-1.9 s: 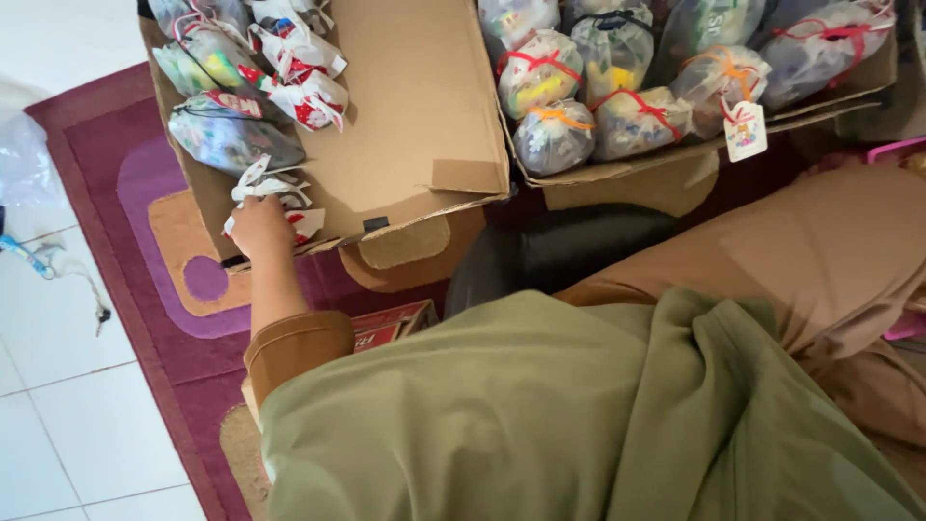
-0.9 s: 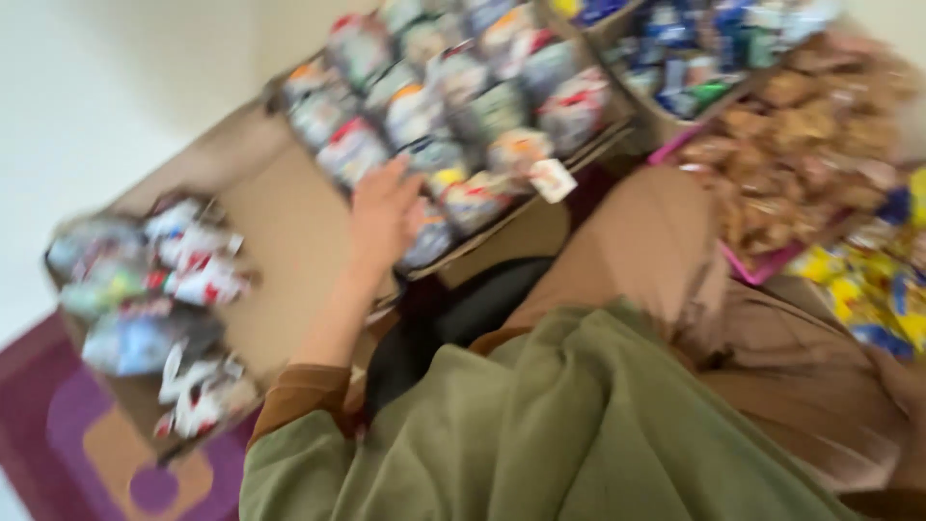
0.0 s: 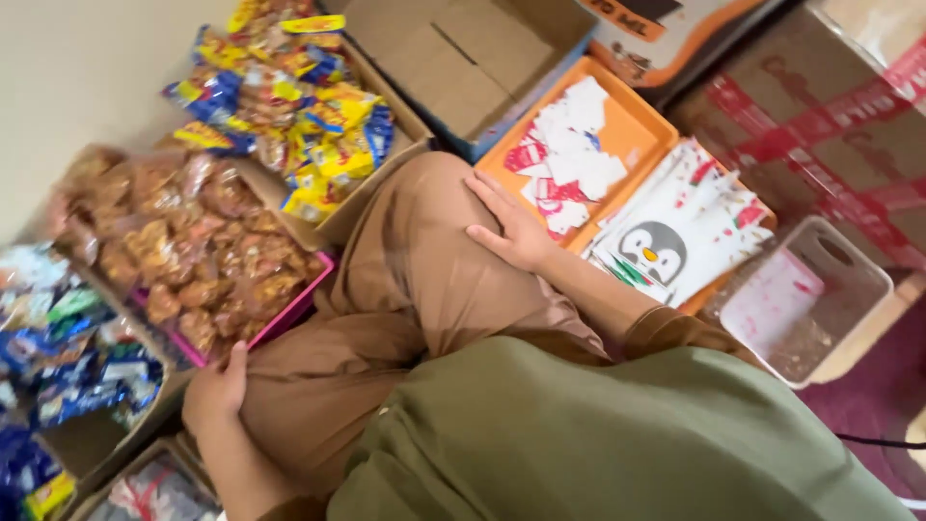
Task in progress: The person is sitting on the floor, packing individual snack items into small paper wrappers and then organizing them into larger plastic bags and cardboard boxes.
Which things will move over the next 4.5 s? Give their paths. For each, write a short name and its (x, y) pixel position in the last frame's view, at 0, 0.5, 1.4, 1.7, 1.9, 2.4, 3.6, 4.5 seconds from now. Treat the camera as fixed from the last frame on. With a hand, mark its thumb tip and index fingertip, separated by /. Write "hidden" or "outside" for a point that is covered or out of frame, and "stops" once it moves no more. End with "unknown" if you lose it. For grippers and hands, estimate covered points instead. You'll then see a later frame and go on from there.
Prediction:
white penguin-print gift bag: (654, 246) (684, 251) (661, 212) (428, 210) (304, 344) (277, 378) (253, 434) (273, 372)
left hand: (239, 346)/(235, 365) (251, 336)/(237, 363) (249, 346)/(241, 358) (329, 299)/(351, 285) (356, 286)/(342, 259) (295, 295)/(251, 297) (354, 315)/(312, 313) (299, 318)/(326, 333)
right hand: (472, 232)/(470, 181) (666, 249)/(667, 237) (664, 205)/(670, 199) (478, 226)/(462, 227) (375, 339)/(371, 341) (379, 275)/(376, 262) (341, 350)/(319, 315) (358, 256)/(367, 264)

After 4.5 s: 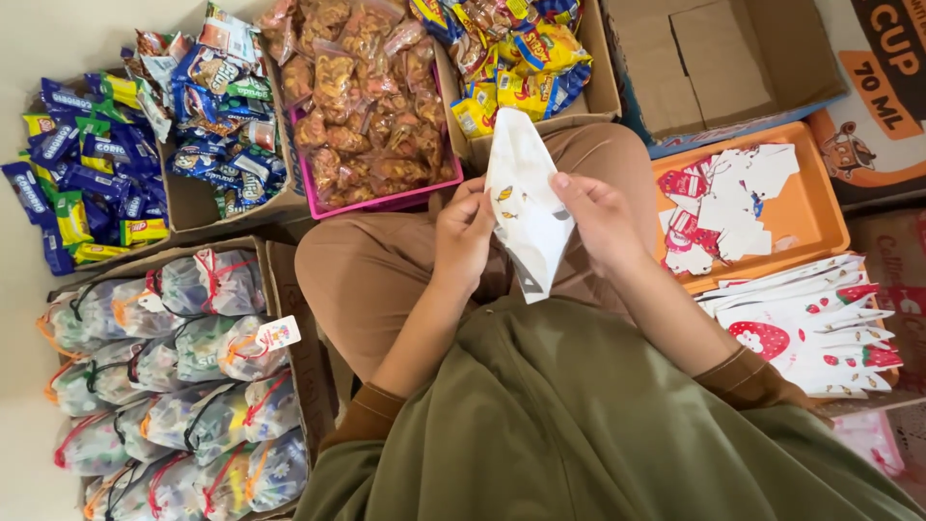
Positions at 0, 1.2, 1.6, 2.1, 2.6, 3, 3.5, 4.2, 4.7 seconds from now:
white penguin-print gift bag: (528, 210) (525, 222) (512, 220) (520, 224) (496, 189) (508, 181) (534, 207) (494, 215) (389, 209)
left hand: (495, 195)/(503, 222) (535, 232)/(498, 171) (509, 203)/(504, 188) (475, 184)/(464, 184) (489, 200)/(483, 203) (537, 220)/(502, 211) (509, 212)/(498, 202) (481, 218)/(472, 202) (358, 220)/(352, 216)
right hand: (563, 177)/(555, 189) (528, 215)/(528, 183) (538, 211)/(519, 182) (537, 185)/(538, 163) (518, 217)/(511, 212) (527, 214)/(530, 176) (535, 221)/(541, 179) (515, 215)/(493, 203) (415, 157)/(403, 164)

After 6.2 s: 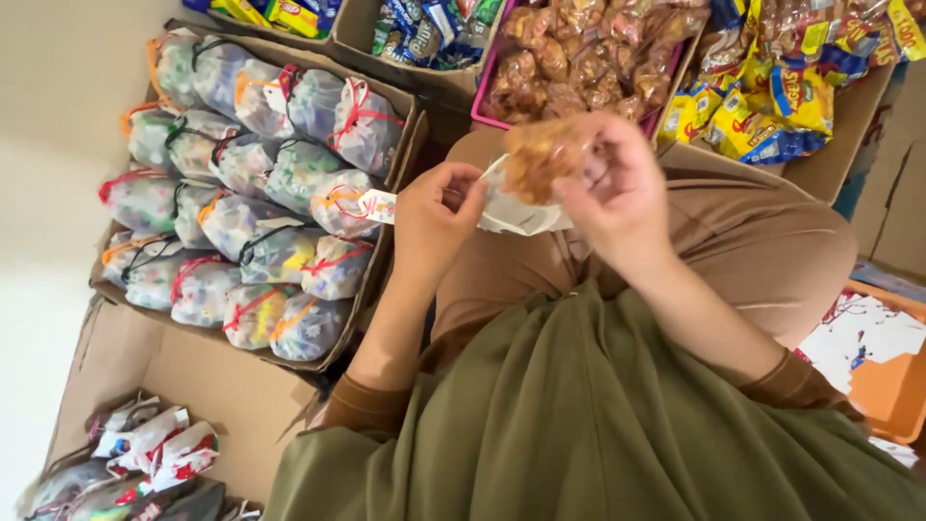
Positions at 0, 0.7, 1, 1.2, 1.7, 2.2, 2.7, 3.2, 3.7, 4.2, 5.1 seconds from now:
white penguin-print gift bag: (521, 207) (500, 227) (512, 206) (533, 180) (591, 119) (603, 111) (579, 125) (545, 167) (536, 188) (530, 206) (522, 213)
clear packet of brown crackers: (547, 158) (501, 224) (509, 204) (523, 172) (583, 115) (599, 108) (593, 118) hidden hidden hidden hidden
blue snack packet: hidden hidden hidden hidden hidden (453, 35) (533, 108) (518, 154) (509, 184) (519, 202) (517, 227)
left hand: (484, 188)/(481, 181) (487, 204)/(485, 199) (486, 204)/(485, 201) (483, 174)/(478, 171) (528, 119)/(530, 106) (476, 40)/(466, 42) (519, 154)/(524, 131) (508, 197)/(509, 182) (510, 226)/(508, 209) (522, 254)/(518, 233) (517, 239)/(493, 254)
right hand: (544, 180)/(580, 119) (504, 232)/(511, 229) (536, 214)/(513, 198) (534, 190)/(539, 133) (615, 117)/(578, 106) (639, 88)/(590, 87) (628, 102)/(570, 103) (573, 150)/(540, 138) (544, 203)/(642, 137) (532, 199)/(559, 137) (538, 195)/(541, 187)

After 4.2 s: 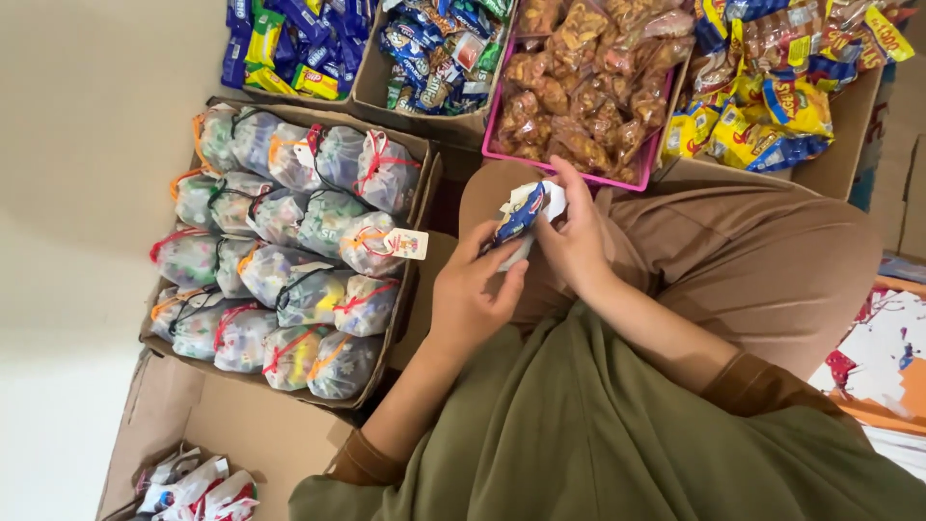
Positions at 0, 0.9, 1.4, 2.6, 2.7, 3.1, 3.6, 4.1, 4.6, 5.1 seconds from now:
white penguin-print gift bag: (532, 220) (525, 227) (520, 224) (496, 137) (498, 137) (499, 127) (492, 126) (490, 130) (528, 164) (723, 238)
blue snack packet: (521, 214) (521, 238) (498, 237) (482, 115) (485, 121) (490, 112) (483, 114) (481, 116) hidden hidden
yellow and green snack packet: (315, 81) (315, 81) (315, 81) (315, 81) (315, 81) (325, 78) (336, 74) (342, 51) (516, 129) (746, 220)
left hand: (527, 262)/(522, 243) (522, 250)/(500, 265) (510, 229)/(502, 210) (482, 136)/(452, 88) (423, 91)/(408, 60) (341, 58)/(322, 48) (332, 77)/(322, 71) (335, 66)/(321, 73) (519, 152)/(506, 139) (722, 238)/(718, 219)
right hand: (534, 215)/(554, 157) (539, 210)/(541, 202) (520, 231)/(525, 227) (534, 104)/(501, 115) (531, 100)/(498, 112) (532, 91)/(496, 102) (525, 94)/(494, 102) (522, 98)/(491, 103) (564, 135)/(527, 137) (752, 246)/(735, 218)

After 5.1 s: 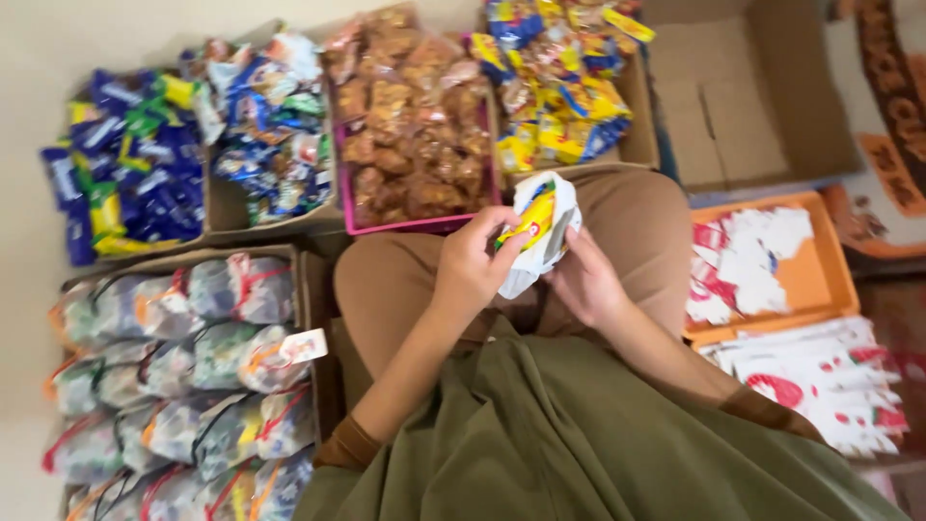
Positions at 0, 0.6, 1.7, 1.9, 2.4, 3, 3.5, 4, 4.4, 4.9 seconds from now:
white penguin-print gift bag: (540, 234) (673, 271) (655, 297) (663, 300) (678, 279) (677, 260) (661, 261) (691, 246) (709, 249) (727, 234)
blue snack packet: hidden hidden hidden (679, 291) (673, 267) (673, 247) hidden hidden hidden hidden
yellow and green snack packet: (531, 219) (674, 272) (664, 288) (672, 303) (665, 278) (669, 264) (681, 250) (696, 234) (695, 239) (711, 229)
left hand: (532, 238)/(520, 223) (661, 278)/(664, 207) (663, 318)/(677, 249) (648, 305)/(668, 264) (644, 289)/(668, 249) (660, 281)/(665, 235) (658, 253)/(664, 247) (726, 272)/(695, 174) (793, 231)/(836, 178) (757, 238)/(757, 229)
right hand: (569, 230)/(550, 211) (685, 282)/(684, 274) (683, 289)/(681, 286) (714, 308)/(702, 270) (870, 271)/(876, 225) (824, 313)/(881, 265) (685, 264)/(698, 241) (687, 253)/(701, 247) (676, 254)/(689, 255) (783, 255)/(766, 216)

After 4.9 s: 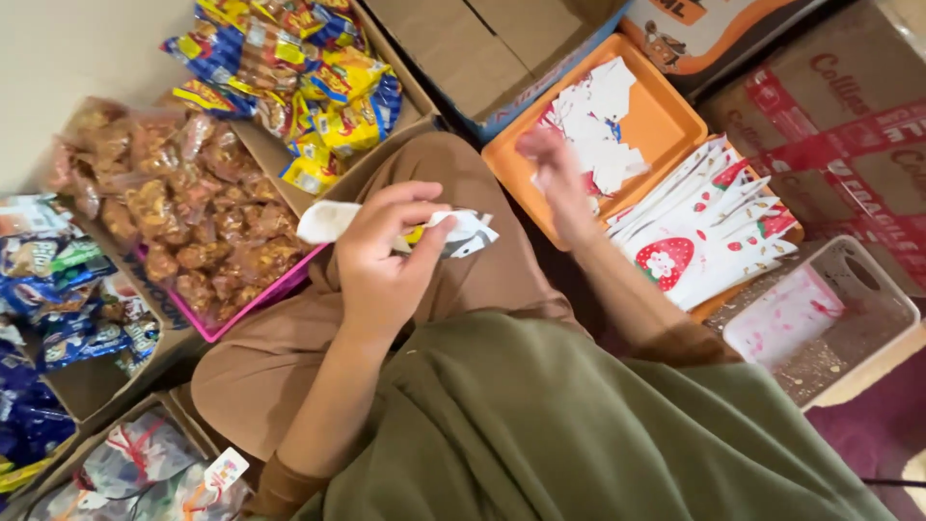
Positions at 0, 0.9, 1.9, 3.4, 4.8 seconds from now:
white penguin-print gift bag: (427, 232) (413, 216) (396, 265) (431, 263) (445, 254)
yellow and green snack packet: (414, 233) (409, 223) (394, 274) hidden (449, 258)
small paper gift tag: hidden (565, 140) (496, 177) (494, 225) (495, 232)
left hand: (458, 218)/(451, 210) (448, 213)/(444, 205) (429, 240)/(429, 222) (466, 259)/(455, 243) (446, 233)/(436, 222)
right hand: (545, 176)/(524, 138) (557, 151)/(564, 144) (515, 177)/(508, 152) (476, 220)/(478, 207) (462, 233)/(459, 200)

